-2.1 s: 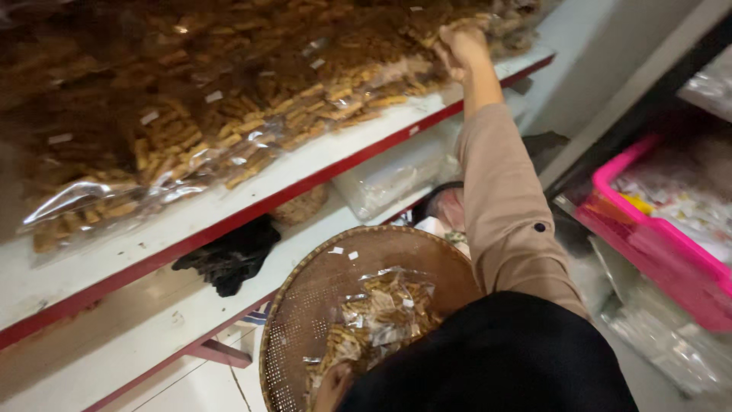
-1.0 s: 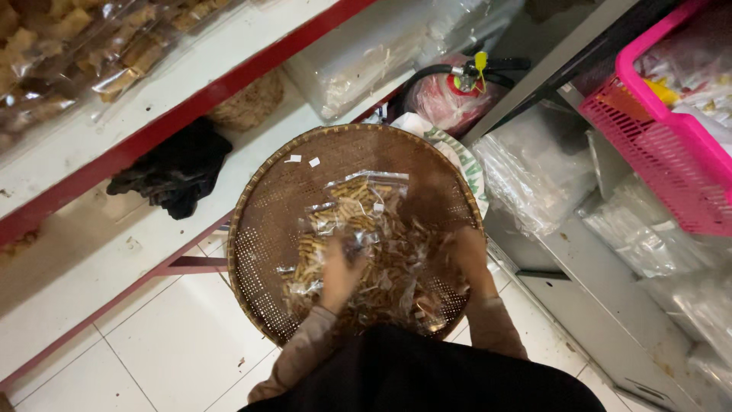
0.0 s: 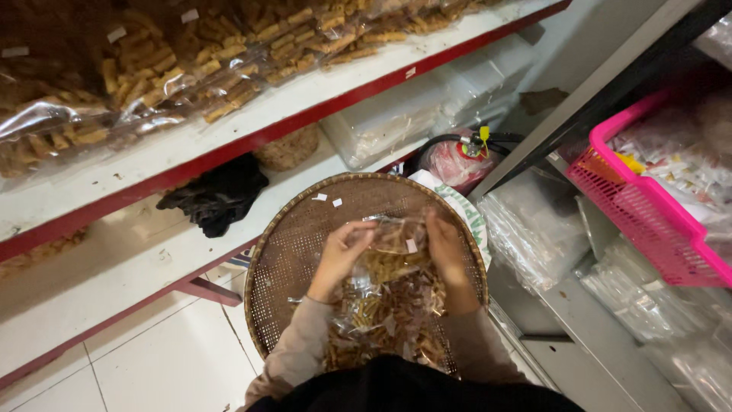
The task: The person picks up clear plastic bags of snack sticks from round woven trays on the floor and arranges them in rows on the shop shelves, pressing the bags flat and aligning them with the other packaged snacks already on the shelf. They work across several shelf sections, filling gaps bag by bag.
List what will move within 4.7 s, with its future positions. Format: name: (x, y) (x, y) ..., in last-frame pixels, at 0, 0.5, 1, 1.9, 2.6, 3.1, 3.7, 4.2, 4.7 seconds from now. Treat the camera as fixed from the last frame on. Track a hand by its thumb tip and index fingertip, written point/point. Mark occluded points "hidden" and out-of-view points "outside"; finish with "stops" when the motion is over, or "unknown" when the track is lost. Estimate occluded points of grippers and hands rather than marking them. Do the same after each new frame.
clear bag of snack sticks: (395, 247) (397, 242) (429, 71) hidden hidden hidden hidden hidden hidden
clear bag of snack sticks: hidden hidden (427, 292) (427, 292) (430, 297) (461, 227) (364, 224) (375, 27) hidden
left hand: (369, 237)/(371, 228) (399, 246)/(406, 237) (376, 198)/(385, 175) (359, 314)/(326, 282) (388, 237)/(374, 228) (349, 244)/(309, 242) (361, 217)/(363, 216) (352, 265)/(318, 230) (359, 274)/(320, 250)
right hand: (430, 216)/(418, 236) (405, 194)/(404, 183) (458, 116)/(454, 97) (450, 151)/(460, 134) (436, 305)/(439, 288) (471, 241)/(470, 228) (397, 269)/(395, 224) (415, 33)/(400, 7) (381, 63)/(390, 44)

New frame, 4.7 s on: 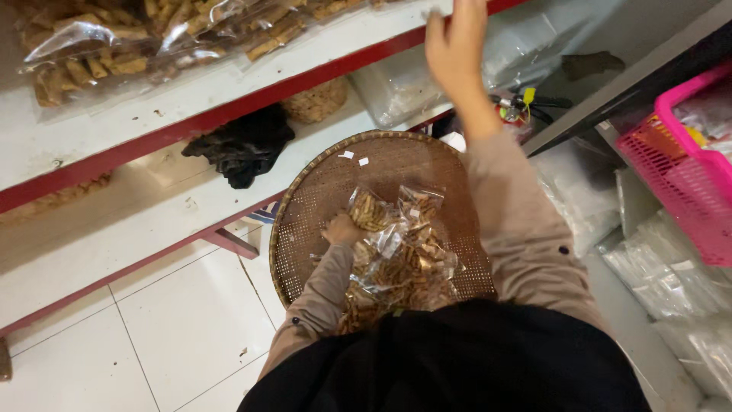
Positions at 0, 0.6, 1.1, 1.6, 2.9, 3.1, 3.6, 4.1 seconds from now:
clear bag of snack sticks: (368, 209) (378, 214) (413, 51) hidden hidden hidden hidden hidden
clear bag of snack sticks: hidden (357, 255) (350, 202) (348, 170) (380, 95) (337, 105) outside hidden
clear bag of snack sticks: hidden hidden hidden hidden hidden hidden (329, 293) (351, 284)
left hand: (380, 235)/(342, 209) (373, 220)/(364, 204) (337, 174)/(335, 162) (303, 138)/(301, 121) (363, 130)/(358, 56) (358, 90)/(340, 53) (234, 56)/(272, 33) (369, 271)/(335, 240)
right hand: (435, 4)/outside (388, 215)/(370, 196) (460, 63)/(456, 59) outside (444, 66)/(404, 22) (398, 96)/(375, 26) (330, 45)/(307, 15) unknown

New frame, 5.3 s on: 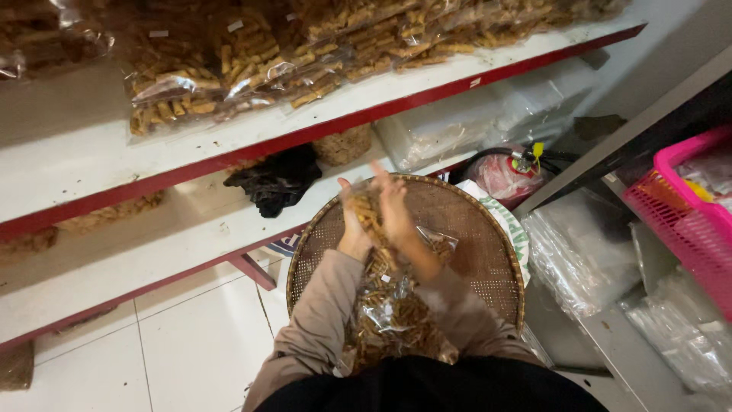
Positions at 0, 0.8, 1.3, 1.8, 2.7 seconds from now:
clear bag of snack sticks: (369, 220) (292, 80) (253, 9) hidden hidden
clear bag of snack sticks: (383, 275) (383, 275) (383, 275) (383, 275) (390, 258)
left hand: (337, 180)/(381, 177) (310, 130)/(253, 75) (245, 17)/outside unknown
right hand: (385, 182)/(375, 165) (356, 70)/(346, 46) unknown

